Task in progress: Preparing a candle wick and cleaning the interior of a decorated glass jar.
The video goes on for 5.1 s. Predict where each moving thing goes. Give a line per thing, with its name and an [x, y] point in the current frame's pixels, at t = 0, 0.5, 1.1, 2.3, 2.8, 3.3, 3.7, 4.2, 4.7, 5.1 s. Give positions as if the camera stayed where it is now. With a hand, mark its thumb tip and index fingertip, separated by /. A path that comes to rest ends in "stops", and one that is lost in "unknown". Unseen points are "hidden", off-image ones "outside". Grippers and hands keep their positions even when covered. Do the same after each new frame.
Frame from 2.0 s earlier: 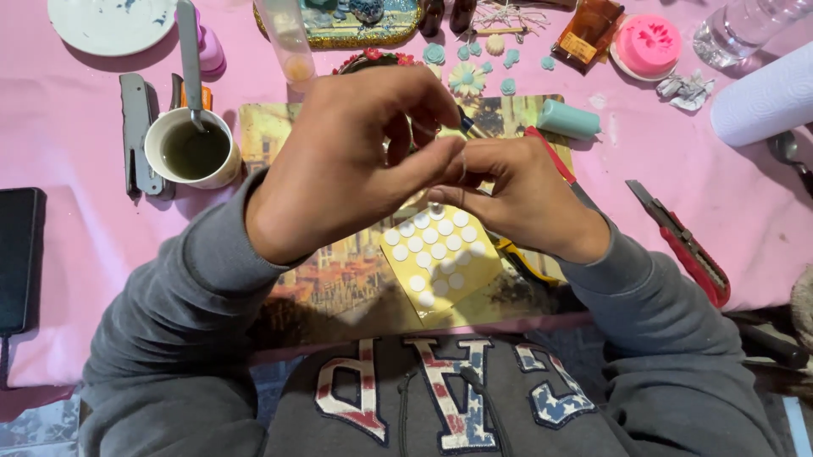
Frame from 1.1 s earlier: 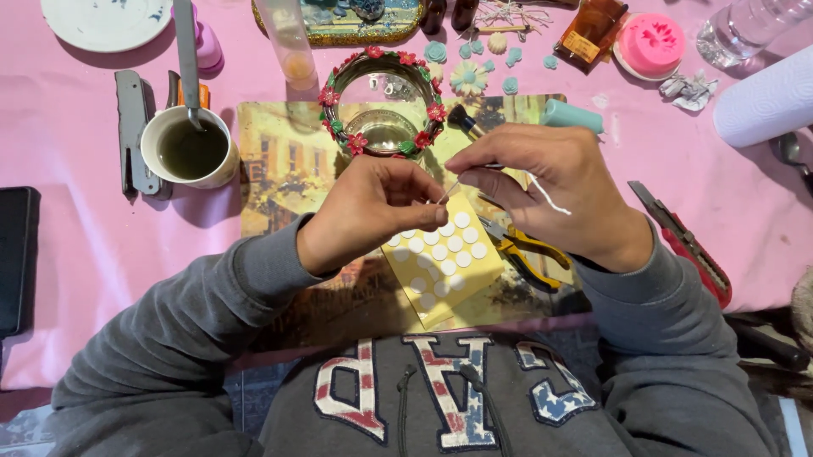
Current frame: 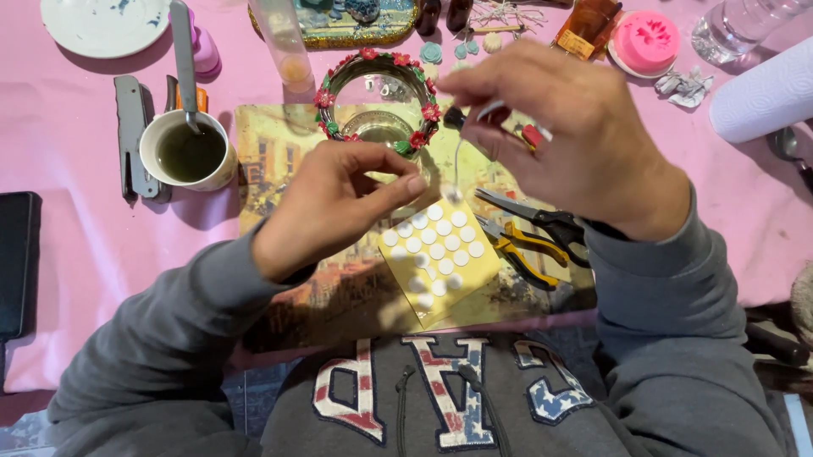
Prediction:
white candle wick with metal tab: [462, 142] [393, 104] [385, 111] [385, 103] [386, 102] [433, 109] [462, 152] [459, 170] [467, 168] [461, 173]
left hand: [417, 190]/[421, 190] [346, 113]/[345, 109] [354, 115]/[353, 113] [359, 120]/[350, 120] [357, 118]/[348, 119] [416, 144]/[416, 133] [441, 187]/[446, 176] [443, 197]/[445, 196] [448, 190]/[450, 192] [444, 191]/[444, 194]
right hand: [469, 129]/[447, 81] [396, 78]/[376, 58] [391, 108]/[381, 94] [397, 108]/[389, 94] [394, 104]/[385, 88] [425, 129]/[408, 82] [452, 198]/[446, 102] [566, 239]/[553, 223] [590, 244]/[566, 211] [598, 251]/[580, 213]

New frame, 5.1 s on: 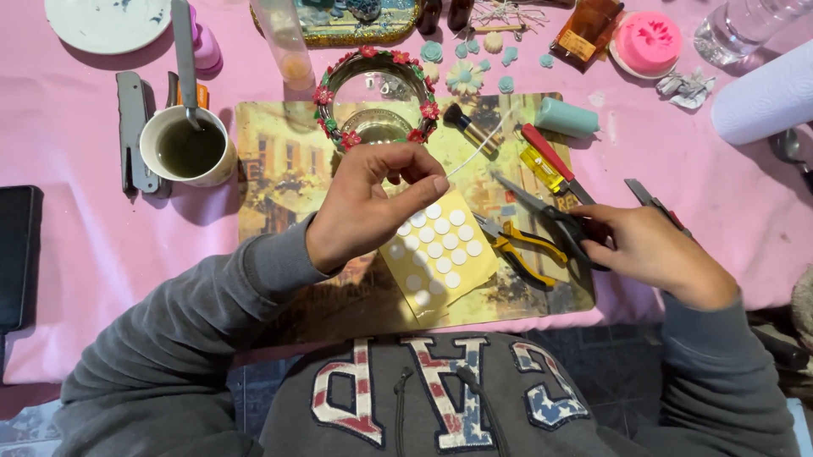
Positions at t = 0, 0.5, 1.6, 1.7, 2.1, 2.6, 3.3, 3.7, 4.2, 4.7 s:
white candle wick with metal tab: [457, 170] [461, 180] [491, 203] [494, 204] [450, 220] [418, 209] [456, 167] [371, 103] [438, 68] [578, 84]
black-handled scissors: [549, 213] [501, 262] [496, 246] [498, 248] [542, 241] [539, 216] [584, 269] stops
glass jar with red flower rim: [377, 113] [377, 113] [377, 113] [377, 113] [377, 113] [377, 113] [377, 113] [377, 113] [379, 125] [401, 158]
left hand: [441, 188]/[441, 191] [444, 191]/[453, 196] [474, 210]/[471, 215] [477, 212]/[474, 217] [470, 196]/[475, 197] [456, 182]/[456, 165] [445, 190]/[430, 128] [332, 148]/[286, 96] [399, 195]/[301, 74] [387, 204]/[329, 92]
right hand: [594, 249]/[576, 212] [503, 324]/[490, 255] [471, 286]/[482, 264] [477, 281]/[484, 270] [521, 269]/[536, 236] [577, 238]/[575, 207] [426, 190]/[419, 190] [385, 96]/[374, 95] [427, 89]/[414, 73] [559, 109]/[558, 79]

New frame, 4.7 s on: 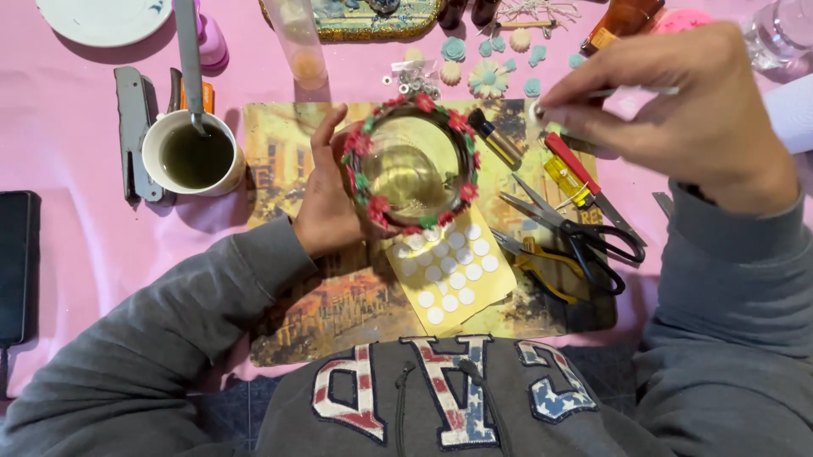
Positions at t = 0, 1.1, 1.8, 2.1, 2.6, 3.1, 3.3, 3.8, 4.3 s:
glass jar with red flower rim: [409, 168] [411, 186] [412, 183] stops
left hand: [397, 212]/[345, 108] [415, 236]/[368, 113] [412, 238]/[372, 116] [412, 238]/[368, 116] [414, 239]/[372, 119] [414, 240]/[374, 121] [413, 243]/[372, 122] stops
right hand: [555, 124]/[553, 97] [409, 188]/[412, 190] [395, 183]/[408, 195] [398, 186]/[408, 195] [405, 188]/[414, 196] [397, 182]/[409, 191] [397, 184]/[410, 195] [399, 187]/[411, 196] [395, 190]/[407, 196]

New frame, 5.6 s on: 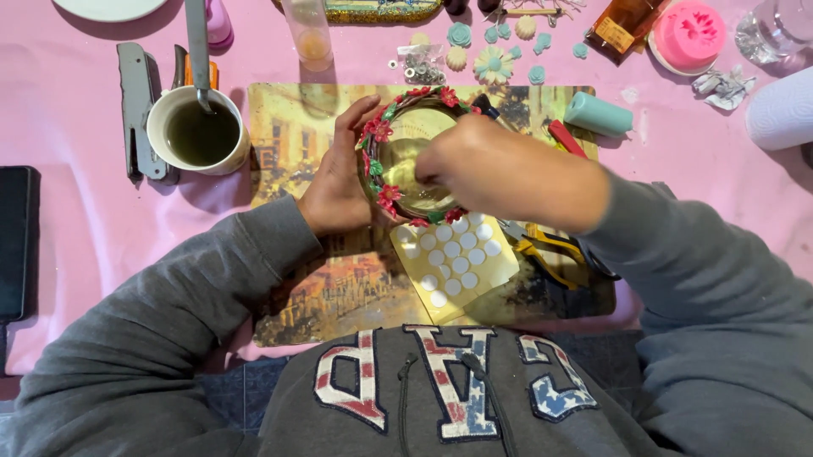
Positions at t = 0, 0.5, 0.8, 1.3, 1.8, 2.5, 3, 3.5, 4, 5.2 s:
white candle wick with metal tab: hidden [524, 212] [506, 231] [512, 236] [521, 241] [526, 241] [524, 245] [523, 248] [532, 203] [547, 171]
left hand: [417, 223]/[376, 94] [388, 225]/[335, 85] [468, 291]/[476, 235] [473, 259]/[472, 241] [473, 258]/[467, 239] [463, 244]/[469, 235] [462, 241]/[466, 238] [460, 240]/[465, 239] [445, 246]/[449, 245] [423, 273]/[424, 276]
right hand: [438, 178]/[424, 184] [502, 222]/[487, 210] [483, 243]/[475, 230] [488, 244]/[484, 228] [481, 245]/[484, 234] [481, 241]/[485, 230] [474, 246]/[484, 233] [467, 240]/[481, 233] [519, 204]/[515, 200] [562, 188]/[536, 147]

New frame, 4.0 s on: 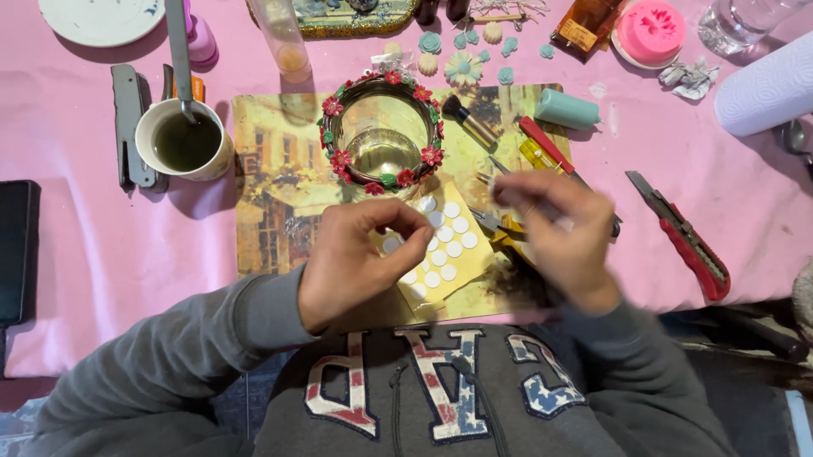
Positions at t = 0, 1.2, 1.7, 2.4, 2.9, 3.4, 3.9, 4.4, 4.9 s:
white candle wick with metal tab: [508, 193] [528, 157] [517, 165] stops
white paper towel roll: [766, 89] [766, 89] [766, 89] [579, 232] [554, 245] [562, 224] [784, 135] [758, 122] [805, 167]
white paper towel sheet: hidden hidden hidden hidden [459, 178] [470, 221] [362, 166] [349, 169] [424, 171]
left hand: [426, 238]/[431, 237] [407, 267]/[408, 269] [415, 296]/[408, 288] [529, 279]/[530, 156] [483, 188]/[474, 150] [479, 209]/[471, 186] [364, 169]/[370, 148] [349, 176]/[351, 143] [436, 207]/[431, 164]
right hand: [503, 192]/[498, 187] [547, 173]/[519, 132] unknown

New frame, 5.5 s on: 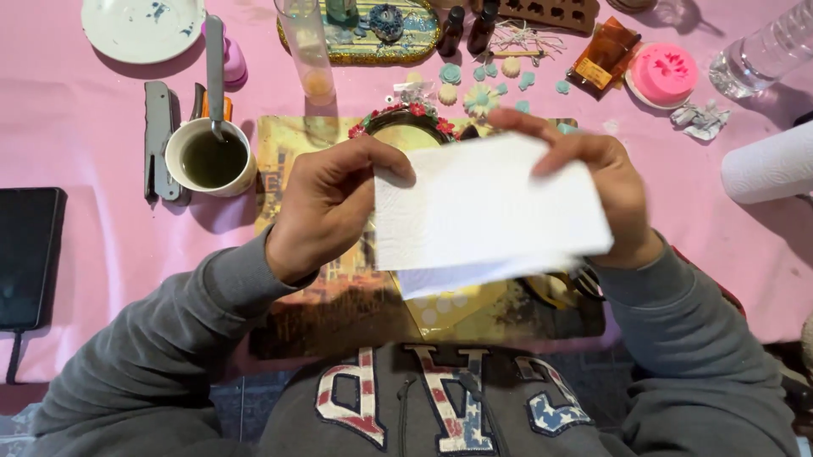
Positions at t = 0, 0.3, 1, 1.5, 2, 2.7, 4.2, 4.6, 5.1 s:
glass jar with red flower rim: [404, 129] [404, 129] [417, 175] [409, 178] [435, 190] [443, 226] [436, 215] [431, 216] [444, 218]
white paper towel sheet: [485, 213] [486, 168] [403, 197] [395, 191] [406, 175] [412, 210] [413, 248] [409, 213] [420, 208]
left hand: [370, 185]/[403, 172] [385, 173]/[390, 111] [404, 246]/[376, 105] [394, 231]/[352, 106] [411, 203]/[408, 101] [419, 249]/[422, 129] [411, 239]/[408, 125] [406, 242]/[405, 124] [424, 254]/[418, 136]
right hand: [537, 213]/[552, 194] [539, 161]/[540, 90] [435, 209]/[429, 217] [482, 216]/[428, 221] [474, 255]/[411, 165] [407, 248]/[411, 244] [427, 260]/[403, 242] [444, 262]/[424, 237] [458, 259]/[440, 231]

